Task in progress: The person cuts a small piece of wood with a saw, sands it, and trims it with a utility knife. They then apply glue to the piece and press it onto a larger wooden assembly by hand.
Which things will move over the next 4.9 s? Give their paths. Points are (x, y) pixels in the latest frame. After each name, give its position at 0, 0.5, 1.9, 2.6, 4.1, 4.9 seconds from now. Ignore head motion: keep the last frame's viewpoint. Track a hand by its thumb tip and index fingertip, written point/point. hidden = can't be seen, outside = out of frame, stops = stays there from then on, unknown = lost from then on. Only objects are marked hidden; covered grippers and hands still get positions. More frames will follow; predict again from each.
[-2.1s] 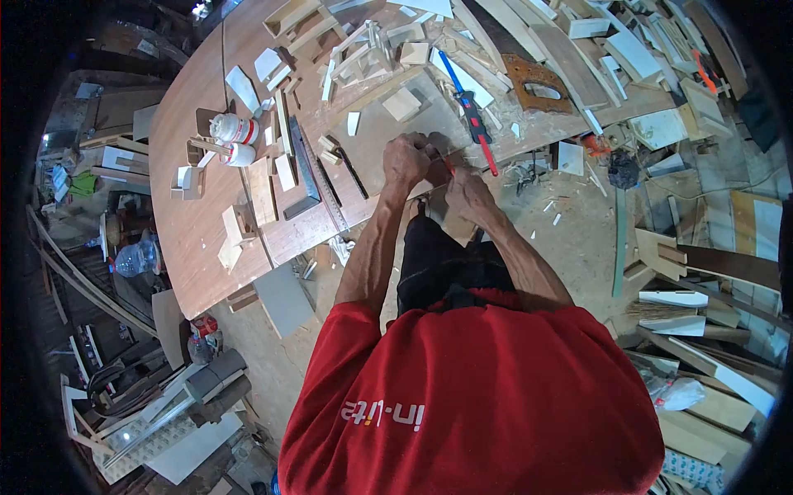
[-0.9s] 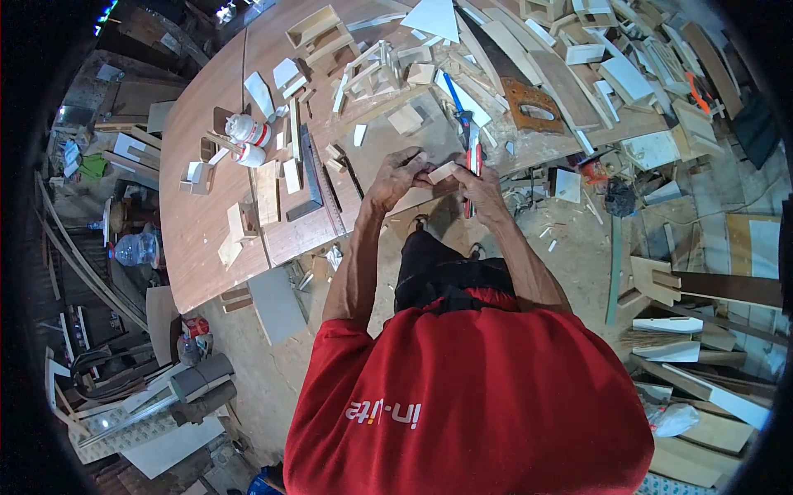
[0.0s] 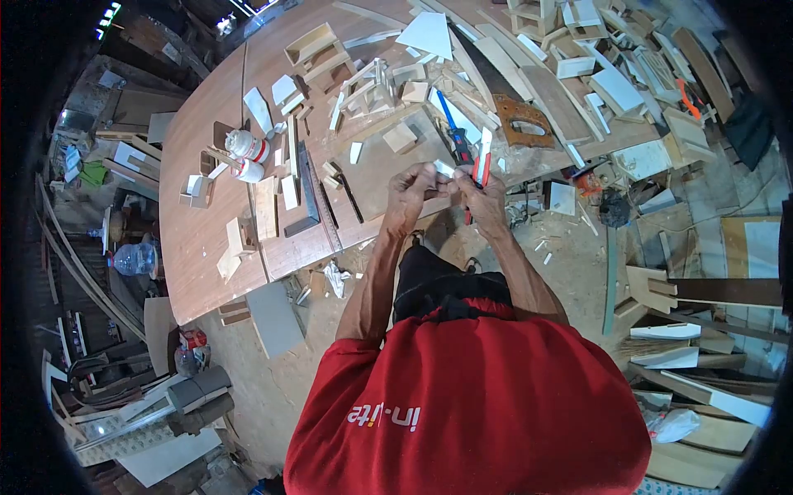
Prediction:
red utility knife: (483, 161) (465, 176) (463, 157) (436, 152) (450, 174) (426, 194)
small trimmed wood piece: (444, 168) (436, 168) (426, 178) (384, 139) (362, 155) hidden
left hand: (433, 168)/(443, 169) (434, 174)/(435, 165) (423, 173)/(427, 175) (383, 148)/(386, 138) (364, 157)/(363, 149) (403, 189)/(404, 182)
right hand: (457, 174)/(455, 172) (456, 177)/(457, 179) (440, 168)/(438, 171) (432, 150)/(439, 153) (446, 157)/(446, 165) (425, 198)/(431, 196)

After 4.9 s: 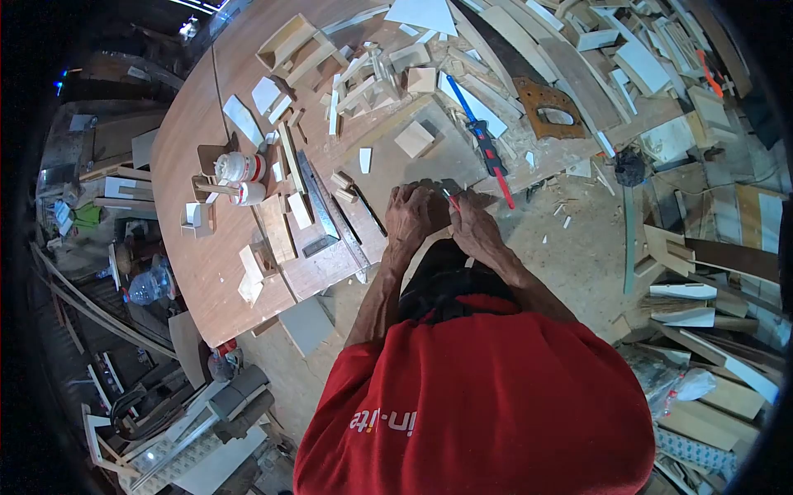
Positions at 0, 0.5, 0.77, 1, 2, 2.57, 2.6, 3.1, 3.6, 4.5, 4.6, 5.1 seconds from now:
red utility knife: (452, 202) (449, 205) (448, 207) (448, 207) (445, 203) (445, 205) (446, 205) (451, 212) (463, 213) (342, 224) stops
small trimmed wood piece: hidden hidden hidden hidden hidden hidden hidden hidden hidden (305, 246) (297, 247) (271, 249)
left hand: (428, 200)/(427, 192) (427, 199)/(428, 193) (427, 200)/(428, 195) (426, 200)/(427, 194) (430, 203)/(428, 193) (434, 203)/(429, 195) (434, 201)/(429, 197) (426, 194)/(422, 193) (408, 209)/(406, 200) (305, 243)/(308, 238) (296, 242)/(301, 239) (268, 244)/(274, 241)
right hand: (453, 208)/(457, 202) (449, 215)/(459, 213) (447, 217)/(457, 217) (448, 216)/(458, 216) (447, 211)/(455, 209) (447, 215)/(454, 211) (448, 216)/(455, 211) (450, 222)/(460, 222) (456, 220)/(463, 209) (342, 212)/(353, 209) (345, 212)/(356, 207) (239, 184)/(243, 172)

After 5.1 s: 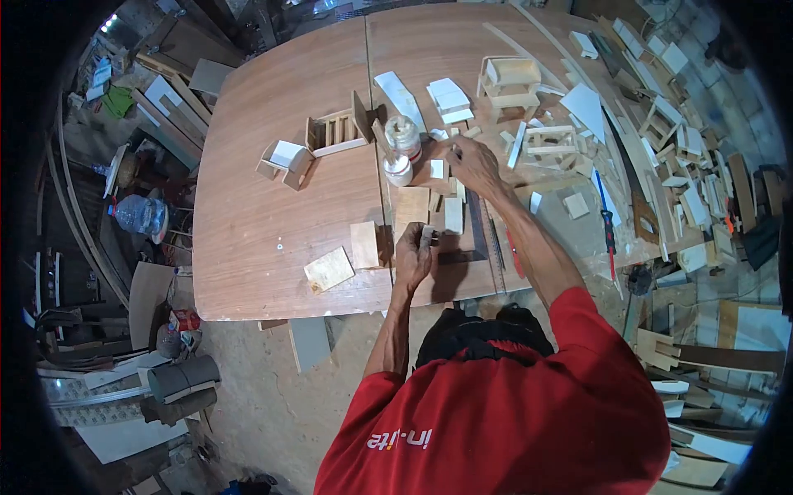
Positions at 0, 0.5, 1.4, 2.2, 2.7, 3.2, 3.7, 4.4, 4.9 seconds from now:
small trimmed wood piece: (426, 236) (414, 241) (472, 193) (593, 248) (612, 263) (613, 261) (607, 258) (608, 254) (604, 251)
flat wooden glue stick: hidden hidden (547, 162) (615, 270) (627, 272) (632, 272) (616, 270) stops
left hand: (430, 230)/(432, 231) (416, 237)/(416, 241) (474, 197)/(475, 191) (589, 246)/(593, 241) (609, 256)/(613, 252) (610, 256)/(612, 252) (604, 253)/(608, 248) (605, 248)/(608, 244) (600, 245)/(603, 242)
right hand: (447, 154)/(451, 147) (402, 117)/(405, 116) (569, 199)/(565, 191) (625, 295)/(619, 287) (635, 297)/(637, 285) (638, 297)/(639, 285) (629, 288)/(622, 287) (626, 295)/(626, 286) (626, 296)/(626, 288)

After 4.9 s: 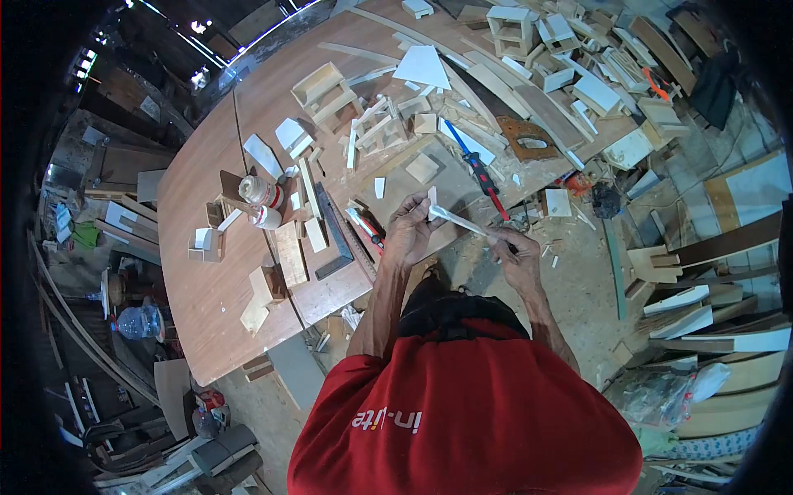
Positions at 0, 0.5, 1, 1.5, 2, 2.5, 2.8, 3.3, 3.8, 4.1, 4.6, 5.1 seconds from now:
small trimmed wood piece: (432, 203) (433, 202) (444, 209) (439, 202) (435, 198) (415, 188) (411, 161) hidden hidden hidden hidden hidden
flat wooden glue stick: (460, 220) (475, 214) (472, 206) (467, 209) (469, 220) (486, 215) (491, 215) (488, 213) (477, 212) (480, 208) (471, 191) (291, 179)
left hand: (421, 200)/(426, 194) (421, 199)/(428, 194) (431, 204)/(440, 197) (428, 197)/(435, 193) (424, 194)/(431, 190) (406, 186)/(409, 181) (408, 165)/(410, 157) (413, 163)/(417, 152) (414, 165)/(417, 155) (415, 164)/(415, 152) (394, 186)/(379, 160) (339, 224)/(328, 211)
right hand: (492, 238)/(487, 228) (501, 231)/(493, 227) (499, 220)/(491, 223) (496, 226)/(489, 220) (498, 237)/(493, 228) (508, 237)/(505, 227) (512, 235)/(510, 226) (507, 232)/(505, 226) (498, 231)/(496, 225) (499, 227)/(497, 221) (490, 215)/(488, 207) (319, 176)/(318, 170)

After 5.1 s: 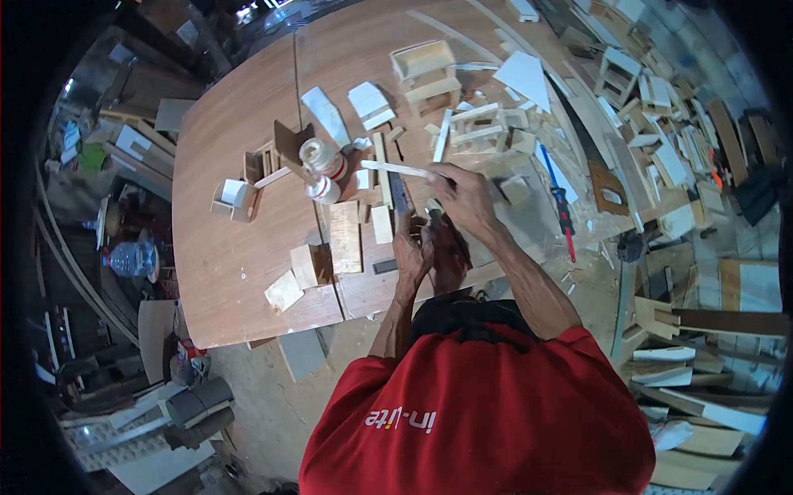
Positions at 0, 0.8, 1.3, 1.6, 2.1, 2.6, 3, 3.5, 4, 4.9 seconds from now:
small trimmed wood piece: hidden (385, 265) (397, 257) hidden hidden hidden hidden (507, 179) (510, 183) hidden
left hand: (424, 227)/(414, 209) (382, 258)/(377, 250) (396, 247)/(391, 240) (460, 212)/(454, 201) (513, 184)/(510, 171) (516, 187)/(516, 174) (518, 189)/(513, 174) (507, 187)/(506, 160) (508, 189)/(502, 164) (521, 186)/(515, 173)
right hand: (434, 177)/(432, 169) (312, 137)/(312, 135) (377, 125)/(375, 113) (536, 182)/(541, 183) (520, 207)/(540, 181) (519, 211)/(534, 187) (520, 213)/(533, 190) (517, 214)/(531, 187) (521, 211)/(538, 183) (524, 214)/(536, 187)

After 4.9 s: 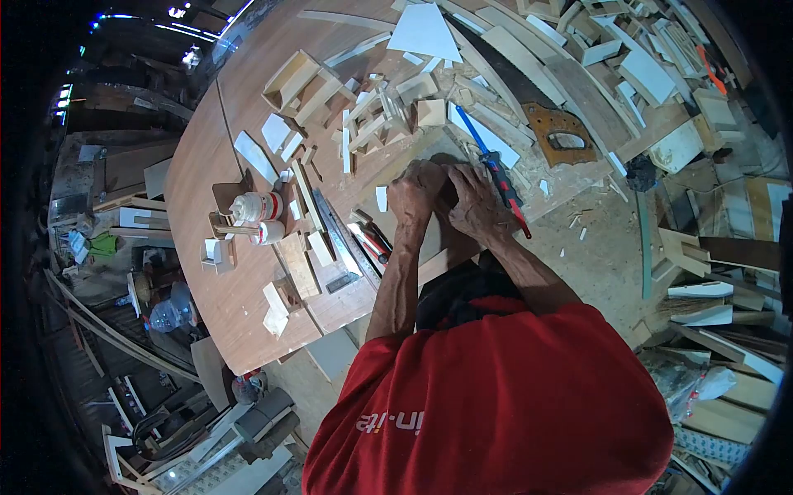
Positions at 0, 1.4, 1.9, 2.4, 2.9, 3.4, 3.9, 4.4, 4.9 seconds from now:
small white tapered wood piece: (382, 198) (382, 198) (382, 198) (382, 198) (382, 198) (382, 198) (382, 195) (410, 206) (433, 206)
left hand: (431, 172)/(420, 160) (410, 195)/(391, 169) (418, 181)/(401, 160) (417, 177)/(411, 165) (417, 178)/(409, 163) (396, 194)/(374, 180) (386, 203)/(363, 192) (407, 219)/(382, 199) (432, 219)/(404, 195)
right hand: (446, 201)/(450, 167) (441, 200)/(448, 165) (442, 200)/(448, 166) (439, 201)/(448, 165) (451, 204)/(450, 165) (437, 200)/(450, 164) (441, 199)/(449, 165) (448, 194)/(453, 171) (442, 203)/(441, 190)

